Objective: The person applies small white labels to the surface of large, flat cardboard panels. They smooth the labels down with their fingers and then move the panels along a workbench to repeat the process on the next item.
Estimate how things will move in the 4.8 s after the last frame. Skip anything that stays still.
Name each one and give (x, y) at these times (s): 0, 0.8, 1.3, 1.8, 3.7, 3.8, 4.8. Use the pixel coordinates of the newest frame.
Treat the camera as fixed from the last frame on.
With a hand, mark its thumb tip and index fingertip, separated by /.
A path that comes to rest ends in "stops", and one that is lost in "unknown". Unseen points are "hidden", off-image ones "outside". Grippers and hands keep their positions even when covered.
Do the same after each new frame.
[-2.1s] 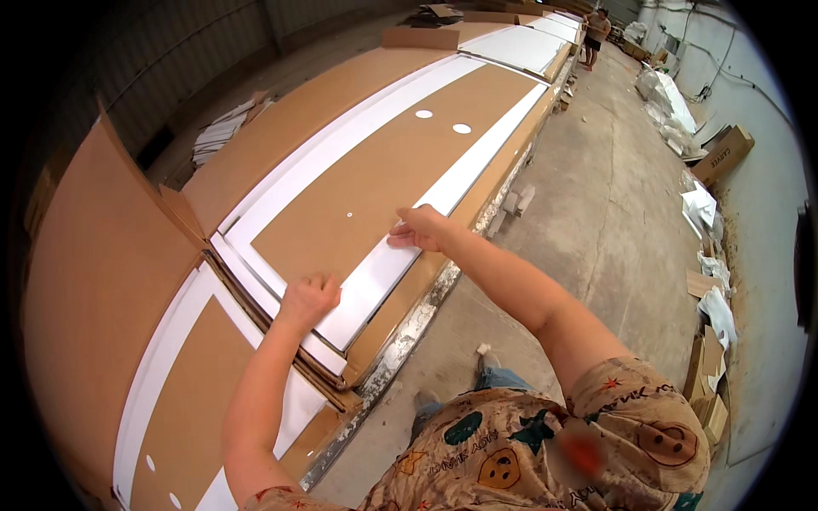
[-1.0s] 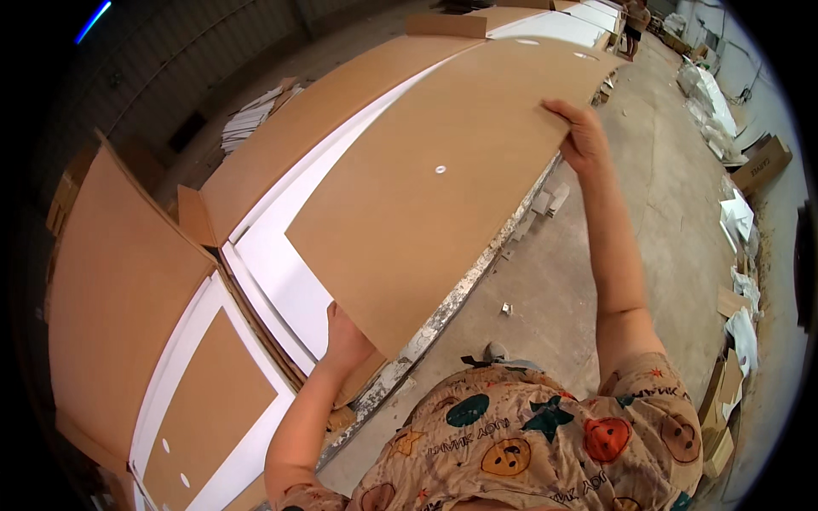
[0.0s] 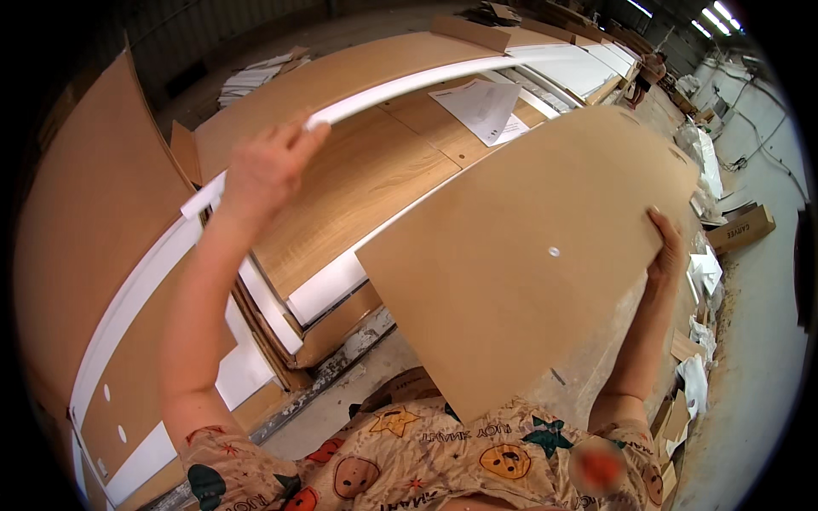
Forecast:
brown panel with holes: (530, 255) (409, 153) (425, 197) hidden hidden hidden hidden
white foam sheet: (396, 89) (374, 90) (383, 154) (362, 179) hidden hidden hidden
left hand: (299, 153)/(320, 132) (295, 144)/(308, 127) (374, 225)/(371, 217) (357, 357)/(343, 347) (107, 473)/(104, 470) (108, 474)/(105, 471) (114, 477)/(109, 470)
right hand: (653, 207)/(649, 195) (424, 161)/(419, 160) (480, 232)/(482, 237) (400, 203)/(395, 179) (110, 472)/(111, 470) (111, 471)/(112, 468) (115, 466)/(116, 465)

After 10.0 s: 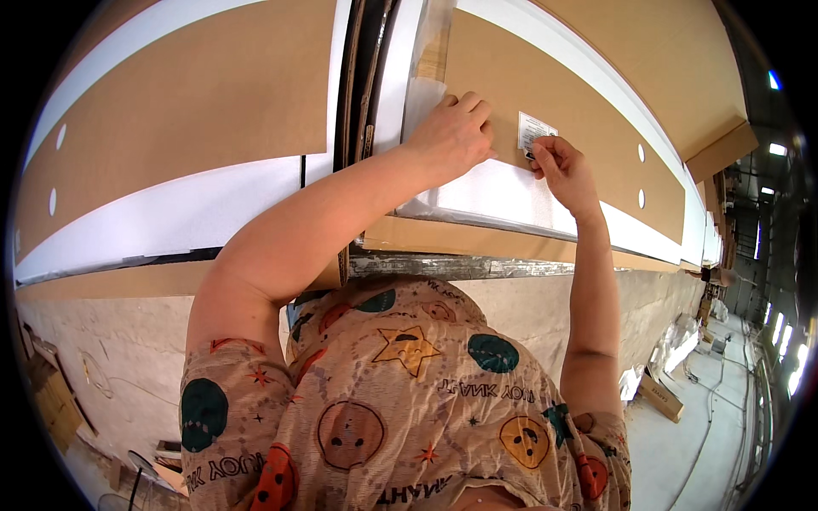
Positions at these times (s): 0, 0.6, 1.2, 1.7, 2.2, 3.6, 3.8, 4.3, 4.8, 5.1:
left hand: (486, 154)/(479, 132) (486, 155)/(478, 133) (485, 154)/(476, 133) (486, 152)/(476, 133) (487, 151)/(477, 132) (480, 139)/(477, 134) (485, 145)/(478, 130) stops

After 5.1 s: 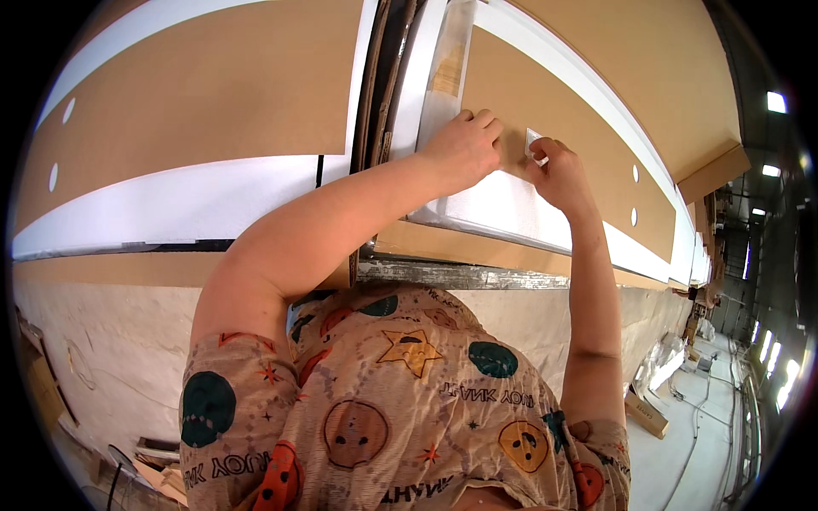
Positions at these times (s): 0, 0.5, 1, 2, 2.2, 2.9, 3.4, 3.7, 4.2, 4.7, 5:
right hand: (533, 160)/(536, 160) (535, 155)/(539, 162) (528, 148)/(531, 146) (537, 146)/(535, 148) (535, 141)/(534, 145) (537, 143)/(537, 145) (534, 144)/(536, 147) (539, 144)/(540, 148) (540, 151)/(537, 147) (560, 186)/(560, 183) (564, 184)/(560, 179)

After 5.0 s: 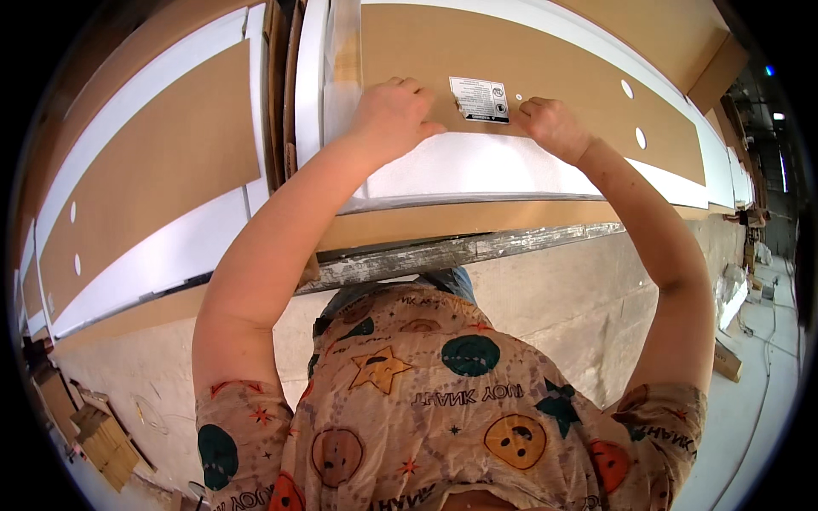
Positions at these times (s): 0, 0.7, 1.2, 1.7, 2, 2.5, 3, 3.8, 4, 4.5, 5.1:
left hand: (438, 128)/(421, 105) (478, 127)/(460, 82) (479, 124)/(479, 118) (477, 129)/(481, 125) (472, 125)/(479, 123) (482, 125)/(482, 116) (470, 113)/(473, 111) stops
right hand: (531, 122)/(523, 118) (506, 116)/(506, 113) (537, 118)/(532, 113) (534, 121)/(532, 114) (533, 120)/(531, 115) (535, 121)/(533, 117) stops

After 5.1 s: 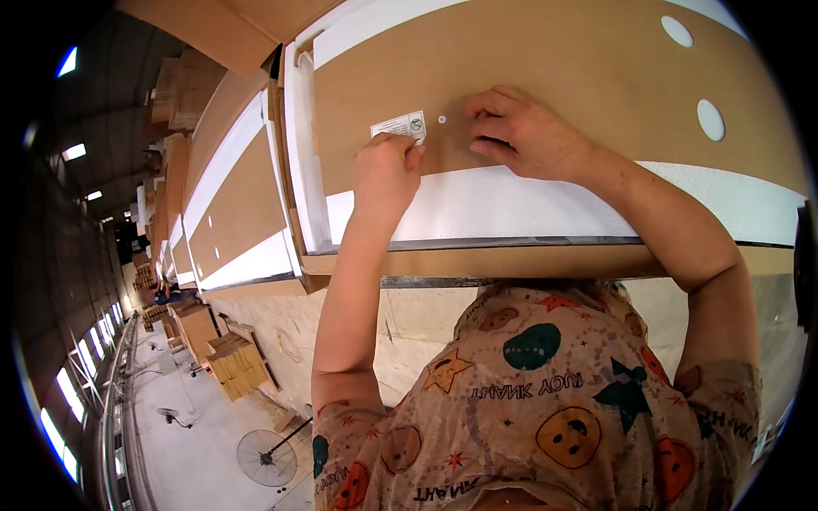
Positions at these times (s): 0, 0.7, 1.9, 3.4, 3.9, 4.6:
left hand: (416, 149)/(413, 150) (424, 140)/(413, 143) (418, 121)/(407, 133) (395, 123)/(398, 140) (417, 153)/(398, 147) (382, 162)/(373, 158)
right hand: (482, 144)/(486, 140) (483, 147)/(487, 143) (482, 149)/(487, 146) (484, 148)/(486, 145) (485, 151)/(487, 146) (469, 140)/(465, 136)

